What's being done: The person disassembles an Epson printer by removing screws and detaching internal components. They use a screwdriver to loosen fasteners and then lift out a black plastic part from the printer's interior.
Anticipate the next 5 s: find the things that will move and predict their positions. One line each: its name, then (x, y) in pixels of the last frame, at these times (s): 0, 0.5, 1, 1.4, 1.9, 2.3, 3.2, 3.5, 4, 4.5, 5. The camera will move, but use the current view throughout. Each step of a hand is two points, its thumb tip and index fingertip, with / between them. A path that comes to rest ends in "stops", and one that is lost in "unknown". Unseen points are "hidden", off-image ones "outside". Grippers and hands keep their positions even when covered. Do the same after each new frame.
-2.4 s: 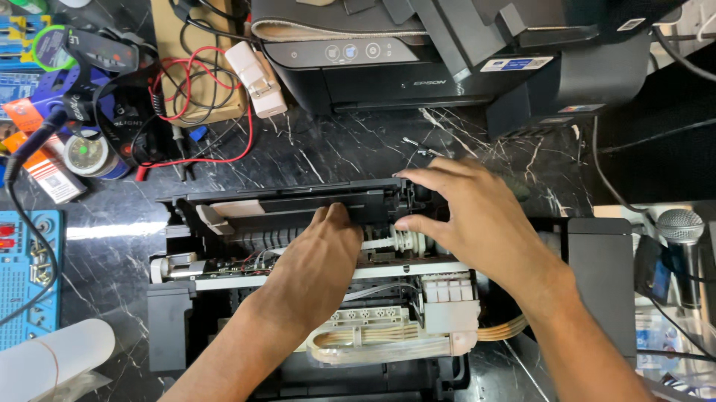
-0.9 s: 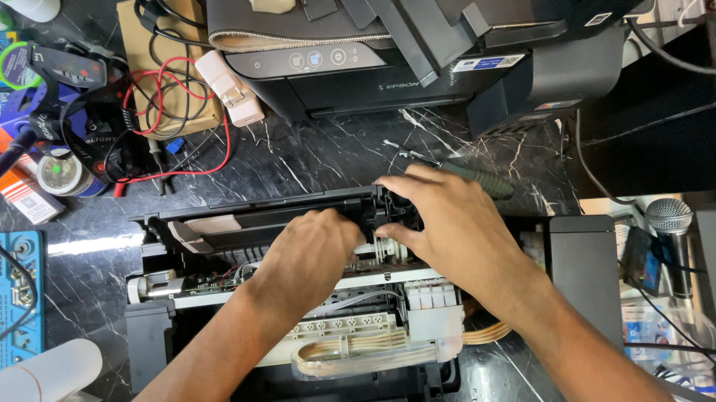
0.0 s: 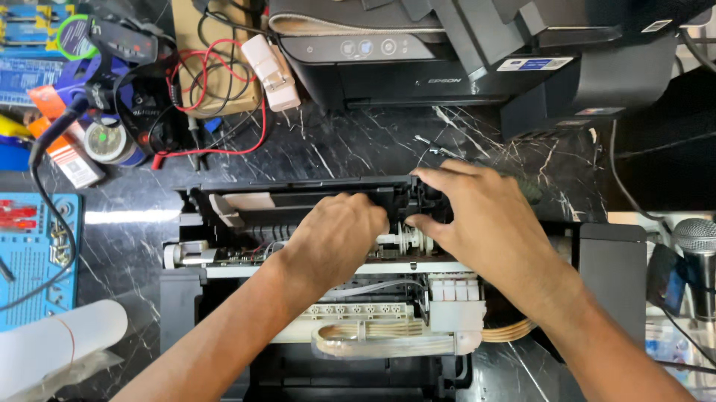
left hand: (356, 229)/(372, 237) (352, 226)/(369, 237) (364, 224)/(368, 228) (367, 239)/(375, 228) (382, 245)/(375, 230) (381, 233)/(373, 220) (384, 248)/(372, 247) (380, 244)/(373, 242) (387, 246)/(375, 237) (378, 250)/(371, 236) (367, 237)/(366, 242)
right hand: (409, 228)/(416, 171) (406, 220)/(417, 172) (405, 222)/(414, 178) (407, 230)/(418, 188) (394, 229)/(388, 184) (400, 223)/(374, 164) (401, 220)/(386, 186) (405, 223)/(385, 177) (405, 223)/(384, 170) (402, 220)/(386, 168) (402, 225)/(380, 174)

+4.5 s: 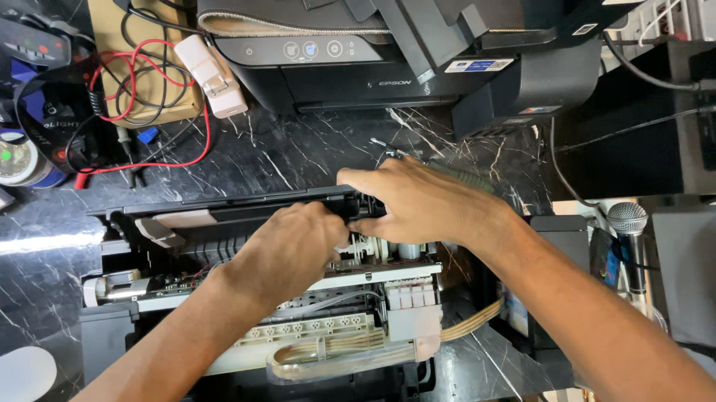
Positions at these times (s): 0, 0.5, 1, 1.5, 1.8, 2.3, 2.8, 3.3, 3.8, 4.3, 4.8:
green-handled screwdriver: (447, 171) (447, 171) (447, 171) (447, 171) (447, 171) (447, 171) (432, 171) (451, 176) (451, 232) (452, 296) (456, 287)
left hand: (336, 260)/(328, 245) (323, 247)/(323, 253) (332, 258)/(326, 253) (324, 256)/(321, 255) (337, 255)/(331, 250) (328, 256)/(343, 246) (324, 253)/(339, 243) (323, 256)/(334, 241) (328, 254)/(335, 242) (330, 257)/(337, 248) (334, 261)/(334, 252)
right hand: (356, 229)/(337, 175) (356, 233)/(331, 182) (352, 227)/(327, 176) (355, 225)/(333, 176) (355, 230)/(335, 192) (412, 207)/(408, 194) (459, 189)/(467, 188) (486, 195)/(487, 190) unknown

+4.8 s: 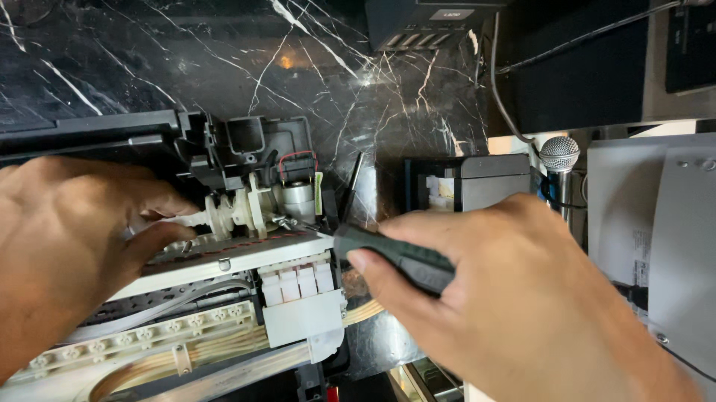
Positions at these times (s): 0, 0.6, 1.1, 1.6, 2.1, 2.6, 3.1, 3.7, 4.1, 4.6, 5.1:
green-handled screwdriver: (375, 248) (386, 255) (382, 256) (385, 240) (405, 221) (422, 216) (428, 227) (420, 235) (424, 234) (411, 228) (412, 228)
white roller shaft with gears: (218, 216) (217, 217) (217, 219) (214, 216) (205, 212) (171, 211) (182, 207) (209, 205) (202, 199) (218, 207) (216, 204)
left hand: (194, 231)/(195, 218) (194, 233)/(191, 212) (197, 232)/(190, 214) (189, 234)/(188, 213) (162, 227)/(169, 220) outside/(92, 163) (125, 228)/(158, 198) (110, 244)/(151, 241) (131, 226)/(149, 233) (145, 232)/(159, 242) (136, 230)/(168, 238)
right hand: (362, 264)/(375, 274) (380, 273)/(385, 294) (373, 268)/(376, 289) (384, 258)/(385, 231) (394, 251)/(393, 213) (413, 234)/(416, 208) (422, 242)/(425, 209) (410, 243)/(405, 238) (428, 243)/(416, 237) (407, 244)/(408, 207) (408, 243)/(407, 209)

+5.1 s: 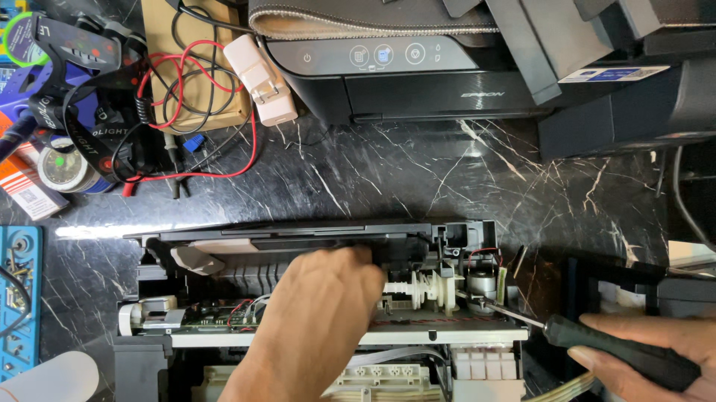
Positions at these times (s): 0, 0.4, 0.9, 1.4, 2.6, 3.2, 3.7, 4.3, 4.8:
green-handled screwdriver: (582, 337) (582, 333) (580, 332) (582, 341) (521, 222) (534, 221) stops
white roller shaft with gears: (414, 289) (413, 292) (410, 290) (407, 286) (405, 283) (388, 284) (388, 281) (394, 285) (409, 282)
left hand: (346, 296)/(364, 304) (355, 292)/(364, 307) (355, 289)/(367, 294) (354, 295)/(356, 300) (351, 279)/(361, 284) (357, 270)/(366, 274) (359, 274)/(367, 271) (376, 286)/(366, 284) (361, 275)/(371, 292)
right hand: (577, 352)/(575, 316) (582, 352)/(583, 311) (578, 348)/(578, 317) (584, 361)/(580, 340) (501, 263)/(506, 237) (420, 294)/(421, 298) (404, 302)/(413, 275) (400, 289)/(411, 262) (428, 278)/(436, 280)

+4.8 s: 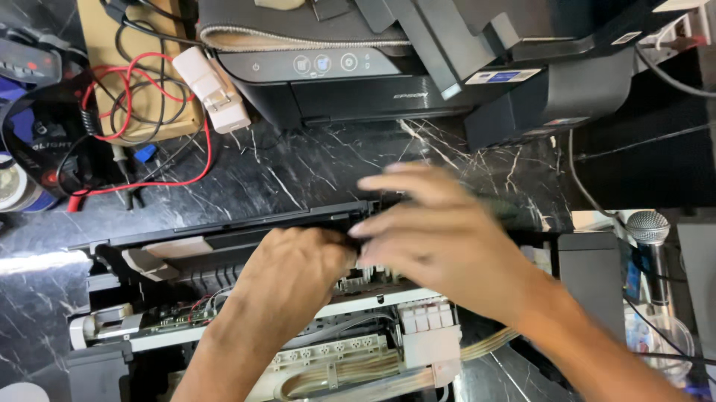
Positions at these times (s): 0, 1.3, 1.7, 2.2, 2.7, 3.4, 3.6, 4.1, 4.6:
left hand: (321, 267)/(332, 281) (336, 276)/(338, 271) (343, 279)/(340, 271) (339, 282)/(350, 265) (334, 284)/(344, 262) (331, 271)/(331, 267) (317, 268)/(338, 264) (308, 260)/(336, 246) (312, 268)/(309, 260)
right hand: (374, 252)/(382, 254) (398, 269)/(392, 187) (428, 272)/(429, 266) (466, 260)/(453, 242) (480, 269)/(480, 272) (461, 262)/(469, 261) (415, 254)/(411, 245) (389, 284)/(366, 281) (357, 271)/(361, 288)

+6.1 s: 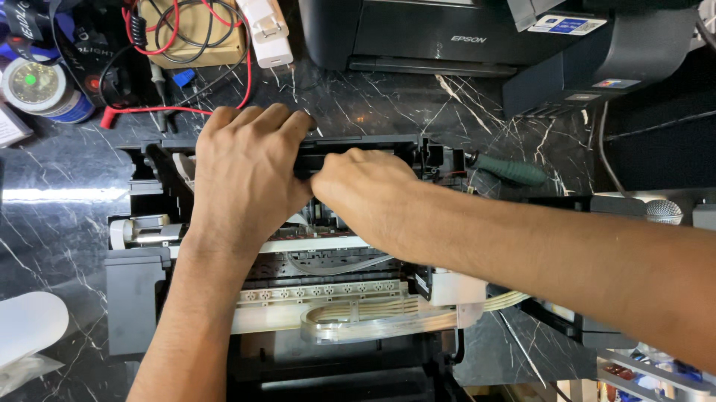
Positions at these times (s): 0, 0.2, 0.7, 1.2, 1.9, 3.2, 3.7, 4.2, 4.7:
black plastic paper plate with gray guide: (304, 166) (306, 164) (310, 169) (285, 176) (285, 176) (328, 187) (317, 190) (326, 187) (334, 186)
left hand: (300, 159)/(296, 138) (302, 165)/(294, 149) (340, 188)/(298, 137) (267, 168)/(252, 102) (78, 182)/(96, 130) (183, 199)/(186, 178) (213, 196)/(198, 179) (208, 197)/(205, 191) (226, 201)/(197, 178)
right hand: (384, 212)/(354, 211) (379, 208)/(342, 204) (405, 196)/(381, 213) (450, 124)/(453, 105) (374, 187)/(375, 118) (249, 218)/(282, 161) (272, 195)/(283, 180) (288, 193)/(297, 176) (305, 194)/(318, 171)

